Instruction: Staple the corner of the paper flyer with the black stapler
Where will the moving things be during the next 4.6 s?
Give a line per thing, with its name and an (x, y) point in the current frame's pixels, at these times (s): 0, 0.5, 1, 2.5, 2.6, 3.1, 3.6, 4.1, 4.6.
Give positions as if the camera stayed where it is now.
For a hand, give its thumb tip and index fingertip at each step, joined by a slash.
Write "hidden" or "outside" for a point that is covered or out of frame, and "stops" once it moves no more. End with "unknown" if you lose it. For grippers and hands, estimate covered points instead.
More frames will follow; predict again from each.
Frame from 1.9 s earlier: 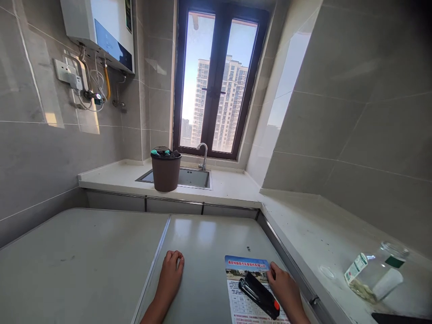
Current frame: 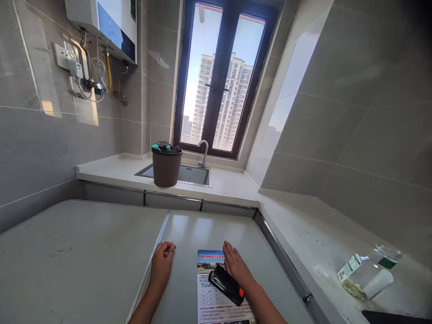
black stapler: (226, 284) (177, 280) (177, 280) (200, 281) (209, 280) (215, 277) (220, 270) stops
printed paper flyer: (221, 294) (174, 289) (174, 291) (198, 295) (206, 295) (213, 292) (221, 302) stops
small strip of staples: (229, 243) (208, 242) (187, 241) stops
left hand: (173, 245)/(175, 249) (146, 246)/(147, 249) (146, 246)/(148, 250) (148, 247)/(150, 251) (148, 248)/(150, 252) (196, 265)/(203, 264) (205, 280)/(207, 266) (204, 279)/(207, 270) (203, 280)/(205, 272)
right hand: (228, 259)/(221, 246) (185, 260)/(180, 244) (257, 262)/(257, 268) (204, 289)/(201, 279) (211, 287)/(209, 277) (218, 282)/(216, 265) (224, 271)/(220, 257) (241, 260)/(233, 261) (238, 261)/(235, 275)

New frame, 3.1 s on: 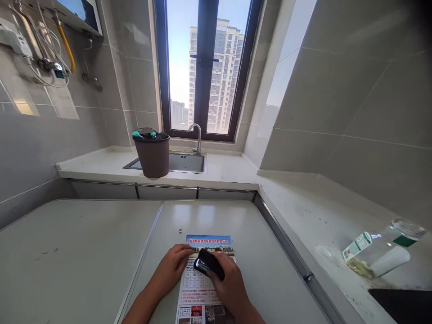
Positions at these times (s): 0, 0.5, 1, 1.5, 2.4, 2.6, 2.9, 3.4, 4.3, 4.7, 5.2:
black stapler: (211, 265) (215, 257) (216, 258) (217, 258) (216, 258) (217, 257) (214, 258) (216, 260) (225, 250) (219, 256) (219, 256)
printed paper flyer: (207, 282) (215, 291) stops
left hand: (189, 255)/(197, 253) (199, 269)/(202, 255) (198, 268)/(201, 258) (198, 269)/(200, 261) (198, 265)/(198, 260) (196, 256)/(195, 248) (188, 246)/(195, 251) (189, 252)/(196, 251) (190, 252)/(194, 247) (191, 253)/(193, 246) (196, 262)/(195, 256)
right hand: (212, 270)/(210, 254) (218, 260)/(214, 246) (236, 247)/(228, 249) (233, 248)/(231, 261) (217, 264)/(219, 256) (224, 262)/(222, 256) (224, 265)/(211, 262) (218, 270)/(208, 270) (228, 253)/(226, 244) (222, 262)/(218, 250) (219, 261)/(218, 245)

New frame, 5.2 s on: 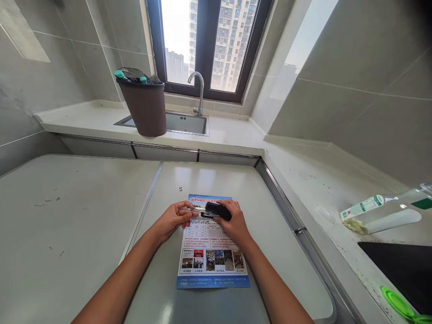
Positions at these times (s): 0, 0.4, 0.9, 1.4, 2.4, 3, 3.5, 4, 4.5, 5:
small strip of staples: hidden (199, 221) hidden hidden hidden (242, 189) stops
left hand: (194, 214)/(193, 210) (202, 227)/(203, 220) (203, 228)/(207, 222) (186, 199)/(185, 204) (176, 195)/(169, 206) (178, 195)/(171, 207) (178, 197)/(172, 209) (177, 198)/(176, 199) (181, 193)/(185, 195) (192, 202)/(194, 202)
right hand: (217, 215)/(216, 202) (203, 237)/(200, 223) (205, 231)/(198, 226) (220, 216)/(216, 209) (246, 205)/(245, 205) (243, 189)/(246, 190) (241, 196)/(244, 193) (241, 199)/(243, 195) (228, 198)/(223, 197) (217, 217)/(213, 204)

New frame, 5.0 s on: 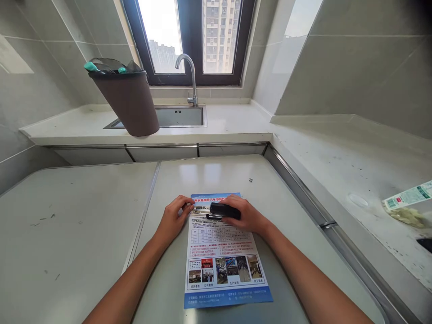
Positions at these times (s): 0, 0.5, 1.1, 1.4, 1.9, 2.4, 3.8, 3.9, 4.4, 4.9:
black stapler: (224, 212) (223, 214) (224, 212) (225, 212) (225, 212) (225, 211) (224, 218) (219, 224) (227, 200) (246, 186)
left hand: (193, 205)/(196, 205) (204, 216)/(205, 213) (204, 217)/(205, 215) (205, 219)/(205, 217) (204, 220)/(206, 219) (203, 217)/(203, 214) (206, 225)/(205, 216) (206, 227)/(205, 219) (197, 206)/(198, 206) (189, 205)/(197, 200)
right hand: (223, 220)/(218, 205) (223, 221)/(219, 208) (224, 221)/(219, 208) (225, 221)/(219, 208) (224, 220)/(219, 208) (225, 219)/(219, 207) (223, 228)/(217, 215) (219, 235)/(212, 221) (224, 208)/(224, 197) (248, 188)/(247, 180)

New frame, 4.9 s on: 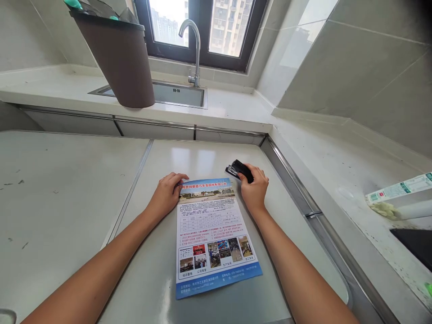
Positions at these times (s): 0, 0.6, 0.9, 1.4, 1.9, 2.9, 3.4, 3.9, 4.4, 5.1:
black stapler: (240, 172) (236, 175) (236, 185) (236, 186) (233, 188) (231, 187) (230, 187) (232, 188) (240, 174) (214, 195)
printed paper flyer: (212, 229) (192, 222) (194, 215) (195, 216) (196, 219) (198, 219) (198, 220) (199, 220) (198, 222) (213, 217)
left hand: (181, 184)/(189, 181) (168, 176)/(177, 177) (166, 176)/(173, 173) (167, 176)/(173, 173) (169, 177)/(177, 175) (169, 178)/(178, 176) (168, 178)/(178, 176) (180, 181)/(183, 173) (184, 185)/(187, 181) (169, 170)/(172, 178)
right hand: (242, 173)/(242, 165) (239, 175)/(236, 168) (236, 173)/(237, 184) (234, 175)/(236, 189) (227, 179)/(231, 190) (226, 180)/(229, 191) (223, 182)/(226, 193) (224, 188)/(225, 186) (238, 174)/(240, 169) (216, 200)/(215, 198)

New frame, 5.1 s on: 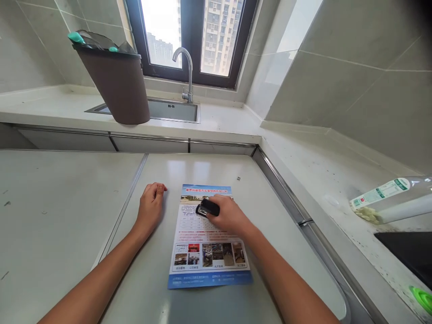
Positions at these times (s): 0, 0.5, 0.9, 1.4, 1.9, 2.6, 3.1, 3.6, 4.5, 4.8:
black stapler: (209, 208) (236, 205) (241, 210) (241, 210) (235, 216) (163, 217) stops
printed paper flyer: (209, 231) (237, 226) (238, 226) (238, 226) (232, 236) (154, 243) stops
left hand: (163, 185)/(167, 193) (147, 186)/(137, 203) (145, 186)/(135, 203) (146, 186)/(136, 203) (148, 186)/(138, 203) (109, 184)/(108, 203) (114, 183)/(112, 202) (117, 183)/(114, 202) stops
right hand: (211, 213)/(209, 211) (235, 217)/(233, 210) (246, 179)/(257, 189) (234, 188)/(237, 183) (229, 191)/(226, 180) (160, 201)/(154, 183) (227, 192)/(222, 196) (245, 191)/(240, 194) stops

